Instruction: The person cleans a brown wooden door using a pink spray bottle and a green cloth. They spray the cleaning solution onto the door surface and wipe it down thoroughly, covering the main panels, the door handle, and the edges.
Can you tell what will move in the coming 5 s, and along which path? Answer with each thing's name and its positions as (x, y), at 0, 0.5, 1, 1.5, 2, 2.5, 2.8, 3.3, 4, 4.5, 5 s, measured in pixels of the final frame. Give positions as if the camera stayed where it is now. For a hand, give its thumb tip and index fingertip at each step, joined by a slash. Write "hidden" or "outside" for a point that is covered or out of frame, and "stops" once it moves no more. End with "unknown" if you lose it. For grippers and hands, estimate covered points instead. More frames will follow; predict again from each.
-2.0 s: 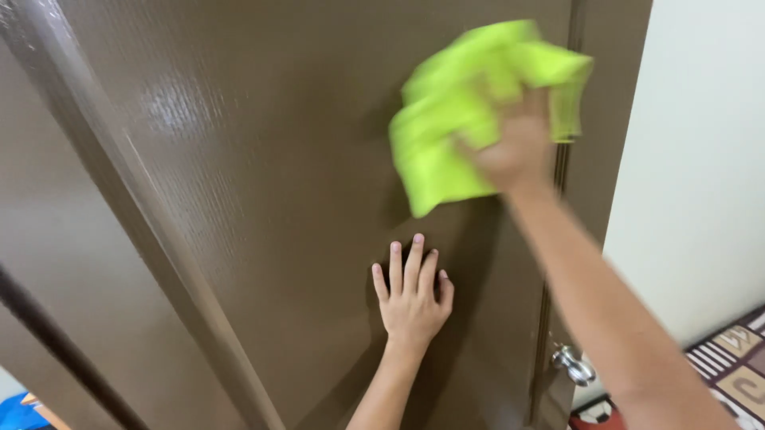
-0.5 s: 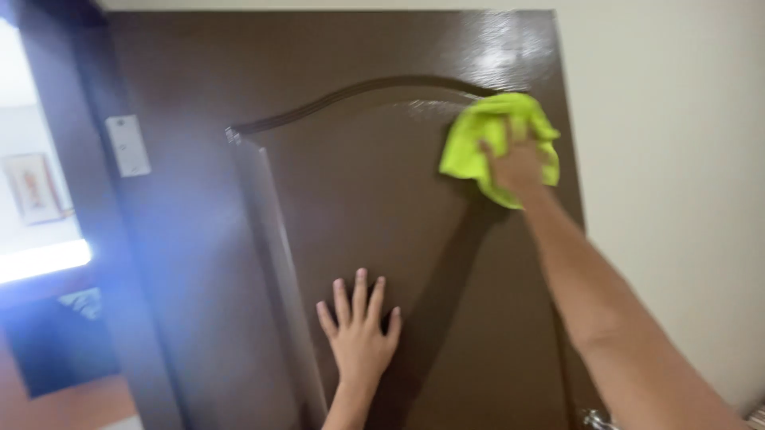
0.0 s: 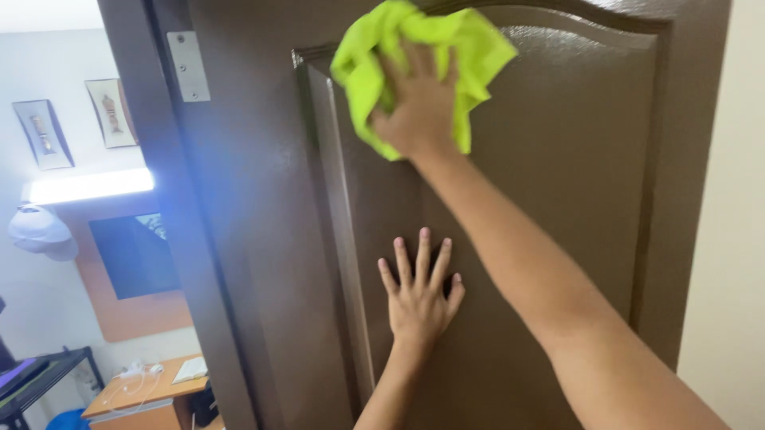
green cloth: (412, 72) (639, 78) (636, 109) (372, 118) (367, 136) (371, 166) (374, 184) (396, 153) (376, 216) outside outside
left hand: (457, 276)/(445, 241) (462, 274)/(447, 244) (451, 265)/(407, 241) (386, 291)/(364, 265) (345, 293)/(314, 270) (350, 297)/(316, 274) (352, 295)/(316, 272) (351, 286)/(317, 269) (362, 320)/(323, 293) outside outside
right hand: (375, 107)/(386, 55) (604, 90)/(634, 54) (599, 111)/(644, 80) (342, 163)/(345, 117) (328, 153)/(338, 131) unknown

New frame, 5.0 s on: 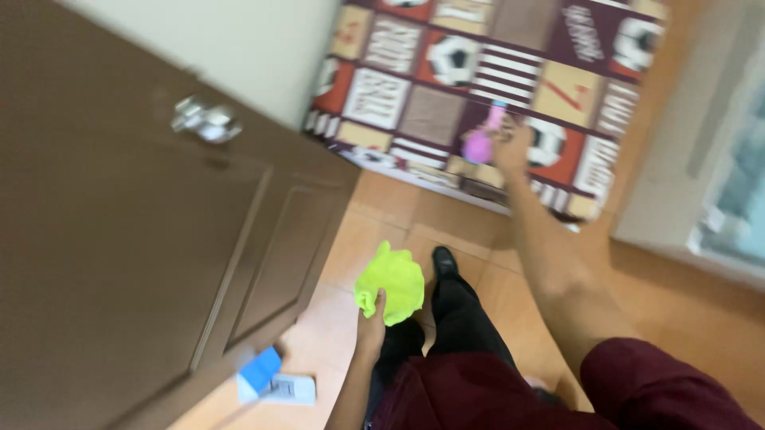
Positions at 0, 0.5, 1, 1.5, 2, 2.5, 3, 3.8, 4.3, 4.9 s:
green cloth: (390, 285) (340, 340) (211, 425) outside outside outside outside outside outside (269, 376)
pink spray bottle: (483, 141) (397, 198) outside outside outside outside outside outside outside (331, 286)
left hand: (379, 291)/(380, 287) (326, 347)/(330, 333) outside/(223, 402) outside outside outside outside outside outside (269, 370)/(259, 358)
right hand: (489, 133)/(508, 116) (429, 187)/(429, 174) outside outside outside outside outside outside outside (357, 219)/(373, 203)

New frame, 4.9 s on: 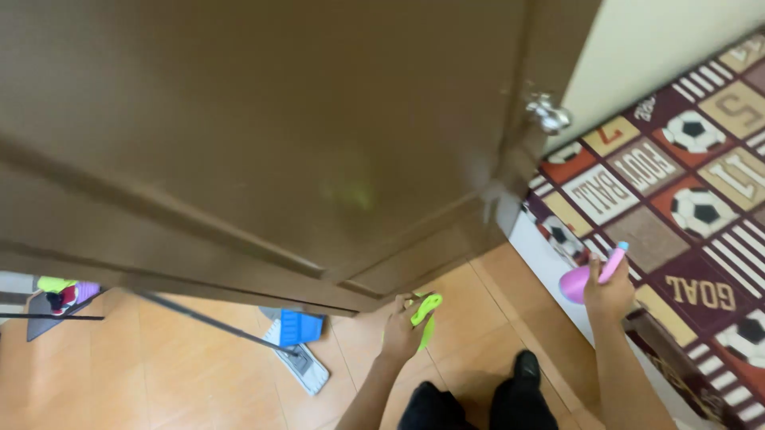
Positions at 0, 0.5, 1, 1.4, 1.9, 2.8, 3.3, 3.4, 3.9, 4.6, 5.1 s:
green cloth: (426, 315) (540, 288) (435, 269) (348, 237) (270, 208) (149, 147) (3, 73) outside outside outside hidden
pink spray bottle: (588, 278) (706, 259) (673, 263) hidden hidden hidden hidden hidden hidden hidden hidden
left hand: (430, 311)/(428, 296) (528, 298)/(533, 281) (458, 276)/(450, 263) (208, 249)/(169, 239) (202, 252)/(167, 247) (194, 256)/(161, 250) (136, 254)/(97, 247) (100, 229)/(51, 213) (66, 197)/outside (66, 199)/(2, 164) (51, 201)/(0, 173)
right hand: (588, 256)/(606, 255) (694, 275)/(714, 281) (453, 267)/(433, 264) (338, 225)/(317, 217) (248, 195)/(284, 185) unknown

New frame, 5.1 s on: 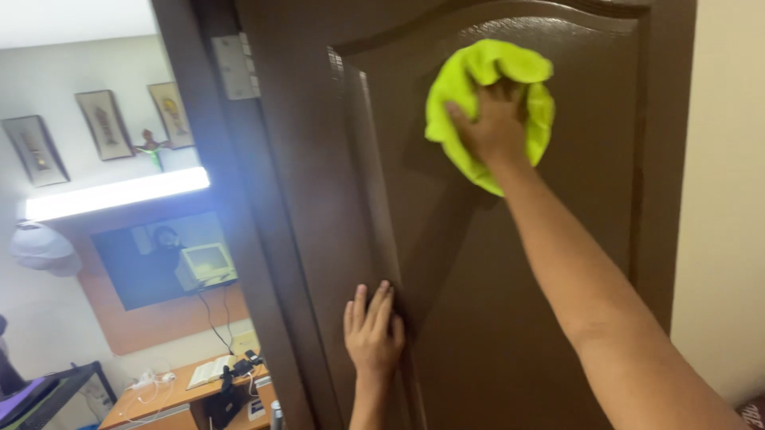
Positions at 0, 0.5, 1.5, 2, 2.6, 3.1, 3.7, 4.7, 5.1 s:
green cloth: (490, 110) (515, 133) (449, 220) (408, 273) (458, 268) (510, 164) (544, 202) (624, 227) (537, 275)
left hand: (390, 312)/(388, 288) (394, 302)/(386, 284) (385, 304)/(360, 288) (399, 319)/(365, 298) (393, 316)/(366, 297) (403, 310)/(388, 286) (399, 312)/(386, 290) (398, 309)/(377, 291) (419, 319)/(386, 290)
right hand: (448, 109)/(473, 73) (466, 135)/(491, 108) (424, 254)/(417, 214) (398, 308)/(378, 272) (445, 308)/(429, 275) (485, 199)/(485, 170) (523, 241)/(526, 200) (580, 235)/(611, 208) (484, 280)/(501, 267)

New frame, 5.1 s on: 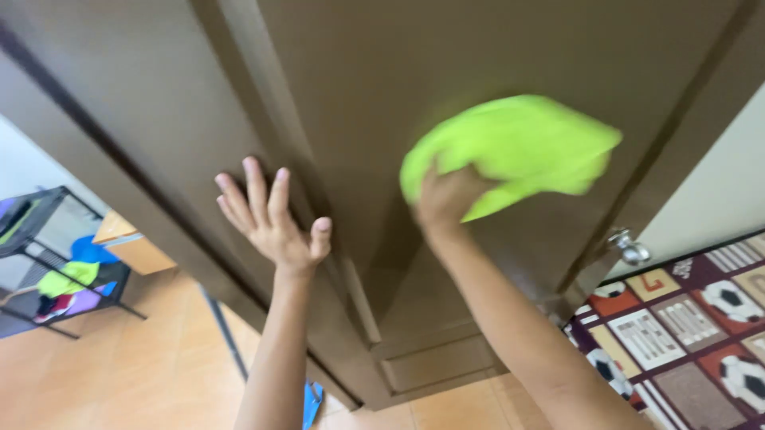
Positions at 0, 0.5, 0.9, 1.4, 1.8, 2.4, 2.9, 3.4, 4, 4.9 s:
green cloth: (512, 152) (436, 331) outside outside outside outside outside (738, 404) (764, 410) (673, 397)
left hand: (323, 214)/(280, 169) (403, 352)/(397, 316) (551, 385)/(581, 397) outside/(632, 402) (606, 410)/(614, 394) outside/(617, 427) (621, 377)/(611, 354) (633, 346)/(634, 350) (656, 378)/(670, 370) (614, 353)/(630, 351)
right hand: (437, 152)/(466, 134) (423, 324)/(420, 288) outside/(600, 417) outside (760, 420)/(735, 410) (725, 416)/(713, 414) (759, 399)/(753, 386) outside outside (749, 375)/(695, 372)

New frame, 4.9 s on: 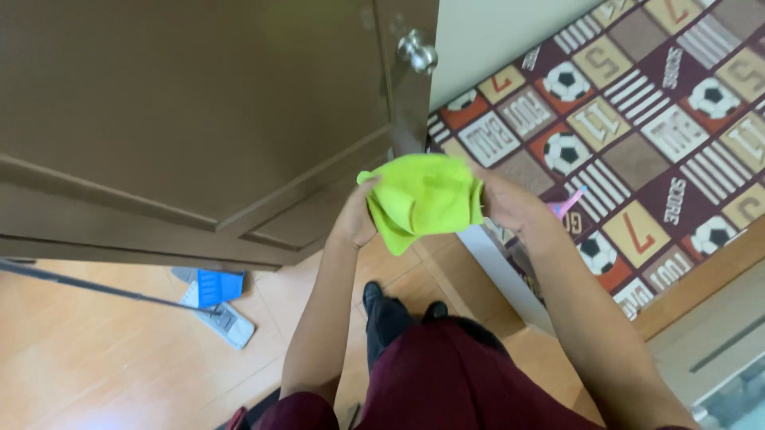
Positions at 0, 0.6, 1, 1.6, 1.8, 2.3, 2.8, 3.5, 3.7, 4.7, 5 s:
green cloth: (423, 199) (438, 187) (445, 219) (455, 259) (482, 227) (468, 239) (471, 246) (481, 247) (490, 245) (459, 255) (415, 275)
left hand: (369, 176)/(394, 169) (386, 223)/(397, 182) (399, 214)/(414, 207) (421, 248)/(428, 244) (420, 224)/(424, 209) (395, 218)/(429, 215) (451, 213)/(457, 215) (470, 246)/(466, 235) (474, 238)/(457, 212) (463, 261)/(452, 246) (417, 276)/(408, 268)
right hand: (477, 163)/(448, 171) (490, 185)/(486, 164) (483, 208)/(475, 208) (489, 247)/(483, 244) (513, 212)/(506, 199) (537, 219)/(502, 218) (521, 264)/(497, 231) (505, 234)/(514, 229) (502, 257)/(514, 221) (567, 199)/(592, 203) (559, 199)/(563, 211)

